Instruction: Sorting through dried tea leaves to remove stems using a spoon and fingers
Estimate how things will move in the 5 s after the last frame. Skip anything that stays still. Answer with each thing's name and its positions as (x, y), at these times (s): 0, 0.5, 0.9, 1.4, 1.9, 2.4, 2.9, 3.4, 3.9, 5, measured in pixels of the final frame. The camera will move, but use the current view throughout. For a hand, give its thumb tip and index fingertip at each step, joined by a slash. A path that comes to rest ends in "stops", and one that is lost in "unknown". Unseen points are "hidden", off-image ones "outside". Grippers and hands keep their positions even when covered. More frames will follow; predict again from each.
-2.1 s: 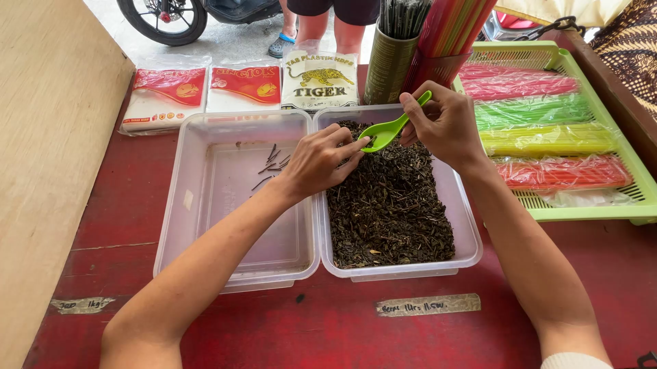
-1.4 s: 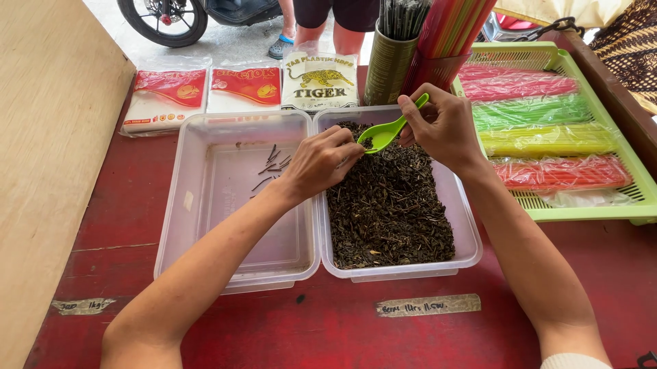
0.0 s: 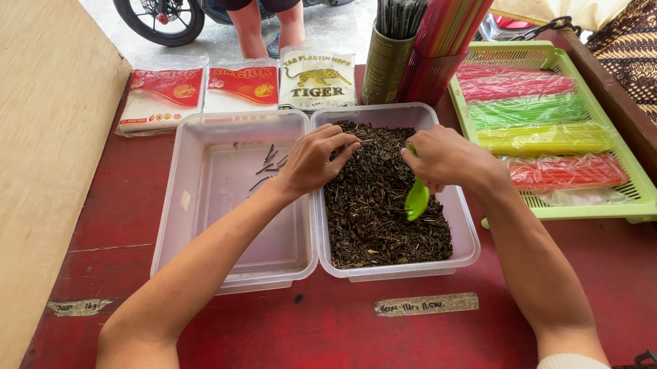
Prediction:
green plastic spoon: (418, 192) (394, 160) (388, 130) (423, 171) (402, 175) (401, 148) (384, 123) (383, 117) (383, 123) (388, 136)
left hand: (357, 144)/(357, 144) (347, 136)/(344, 144) (354, 139)/(351, 143) (351, 146)/(361, 142) (352, 144)/(365, 134) (355, 142)/(363, 139) (356, 141)/(363, 135) (345, 131)/(347, 129) (345, 134)/(348, 132) (348, 140)/(349, 138)
right hand: (406, 157)/(421, 182) (397, 123)/(399, 147) (392, 116)/(396, 124) (418, 131)/(422, 143) (401, 139)/(405, 161) (410, 110)/(408, 133) (390, 110)/(391, 119) (395, 96)/(396, 113) (395, 101)/(395, 117) (401, 103)/(399, 120)

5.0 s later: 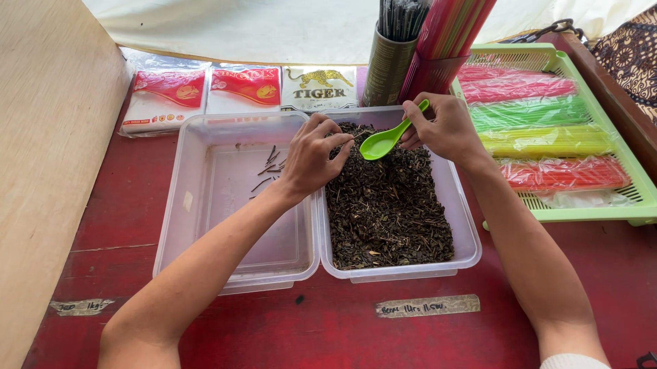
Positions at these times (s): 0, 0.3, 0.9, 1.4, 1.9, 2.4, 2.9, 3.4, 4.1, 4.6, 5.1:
green plastic spoon: (390, 137) (390, 137) (387, 138) (389, 124) (378, 124) (394, 150) (384, 151) (392, 143) (390, 134) stops
right hand: (403, 105)/(401, 122) (406, 104)/(401, 122) (401, 106)/(397, 122) (402, 100)/(398, 112) (395, 106)/(388, 113) (399, 112)/(404, 131) (389, 115)/(393, 135) (396, 100)/(402, 128) (396, 100)/(402, 122) (402, 93)/(404, 114) (401, 93)/(401, 116)

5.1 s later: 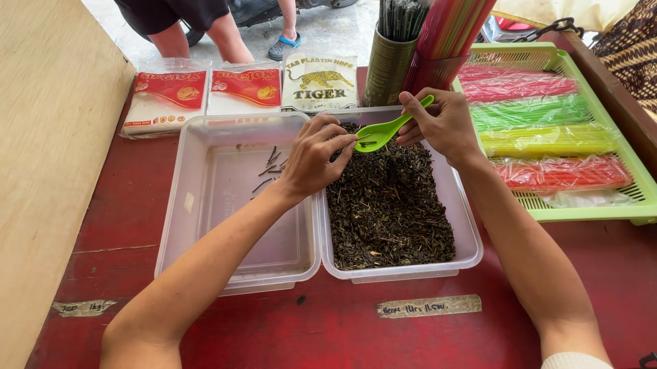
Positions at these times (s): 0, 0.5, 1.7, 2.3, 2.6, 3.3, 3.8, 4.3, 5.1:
green plastic spoon: (389, 129) (384, 129) (386, 127) (387, 124) (385, 121) (367, 140) (407, 125) (403, 130) (410, 124)
thin dried tea stem: (366, 144) (364, 146) (355, 128) (274, 179) (277, 183) hidden hidden hidden hidden
left hand: (355, 142)/(357, 139) (356, 147)/(360, 143) (349, 130)/(350, 131) (268, 173)/(268, 173) (287, 156)/(286, 157) (348, 113)/(342, 134) (356, 113)/(348, 139) stops
right hand: (401, 93)/(401, 116) (394, 100)/(395, 118) (402, 96)/(399, 116) (397, 98)/(401, 114) (390, 109)/(399, 112) (383, 143)/(372, 136) (427, 130)/(406, 121) (404, 131)/(400, 123) (404, 115)/(412, 117)

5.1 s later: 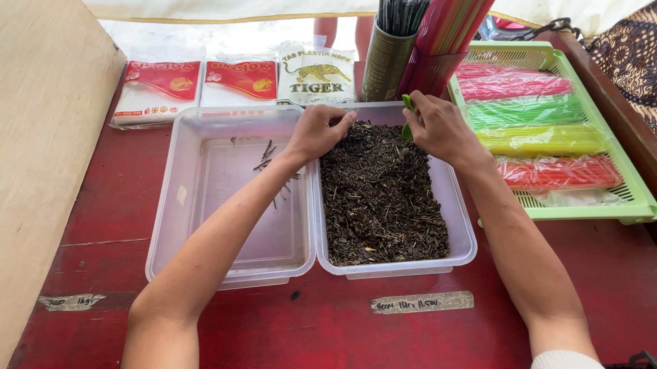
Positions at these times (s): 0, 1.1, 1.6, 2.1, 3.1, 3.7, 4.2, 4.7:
green plastic spoon: (408, 121) (403, 125) (421, 145) (416, 141) (417, 137) (416, 132) (412, 127) (408, 116)
left hand: (354, 113)/(346, 136) (353, 115)/(345, 136) (352, 116)/(345, 137) (354, 116)/(344, 136) (353, 117)/(344, 138) (352, 117)/(343, 137) (373, 151)/(366, 137) (365, 141)/(371, 139)
right hand: (402, 111)/(409, 113) (398, 115)/(406, 119) (415, 115)/(424, 117) (414, 112)/(421, 117) (414, 113)/(420, 118) (418, 113)/(419, 115) (421, 100)/(421, 103) (416, 92)/(417, 97)

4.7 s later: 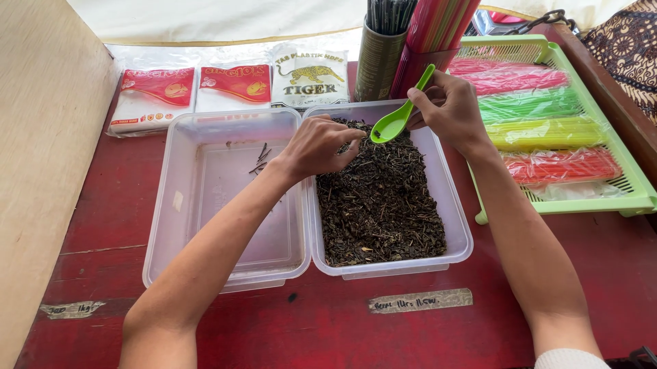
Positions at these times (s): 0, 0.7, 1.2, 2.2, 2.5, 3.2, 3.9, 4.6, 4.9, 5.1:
green plastic spoon: (399, 115) (394, 141) (391, 141) (384, 146) (384, 144) (386, 128) (390, 120) (381, 120) stops
left hand: (358, 142)/(364, 140) (346, 141)/(345, 147) (346, 141)/(345, 145) (346, 139)/(351, 138) (347, 137)/(358, 128) (347, 137)/(360, 123) (350, 141)/(365, 135) (348, 130)/(355, 124) stops
right hand: (406, 91)/(407, 96) (392, 117)/(399, 121) (386, 115)/(394, 120) (382, 120)/(385, 128) (386, 117)/(384, 125) (395, 103)/(394, 108) (405, 95)/(403, 100) (391, 100)/(393, 105) (390, 101)/(391, 108) (386, 102)/(388, 109)

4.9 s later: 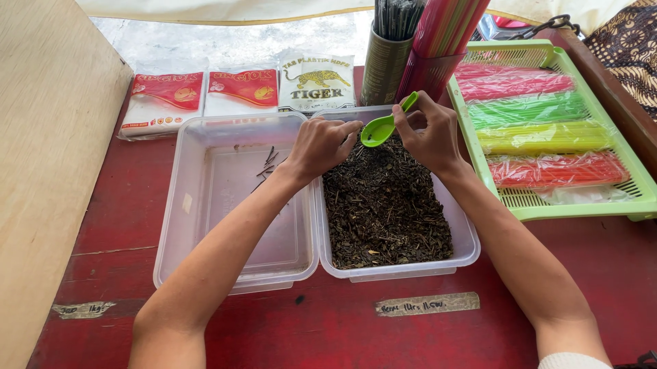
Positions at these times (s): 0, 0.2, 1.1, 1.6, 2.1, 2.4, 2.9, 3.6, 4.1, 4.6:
green plastic spoon: (386, 124) (385, 124) (389, 132) (390, 139) (389, 139) (388, 140) (388, 138) (387, 130) (390, 118) (390, 116)
left hand: (355, 134)/(360, 129) (355, 133)/(360, 128) (351, 143)/(349, 150) (354, 147)/(354, 153) (356, 149)/(356, 155) (355, 149)/(356, 155) (357, 152)/(358, 158) (358, 145)/(363, 145) (359, 141)/(364, 126) (359, 140)/(364, 132)
right hand: (396, 104)/(398, 111) (392, 105)/(394, 112) (401, 105)/(403, 111) (397, 118)/(400, 127) (397, 120)/(400, 129) (396, 119)/(397, 127) (394, 118)/(394, 124) (395, 109)/(394, 115) (403, 99)/(401, 105) (400, 100)/(400, 104)

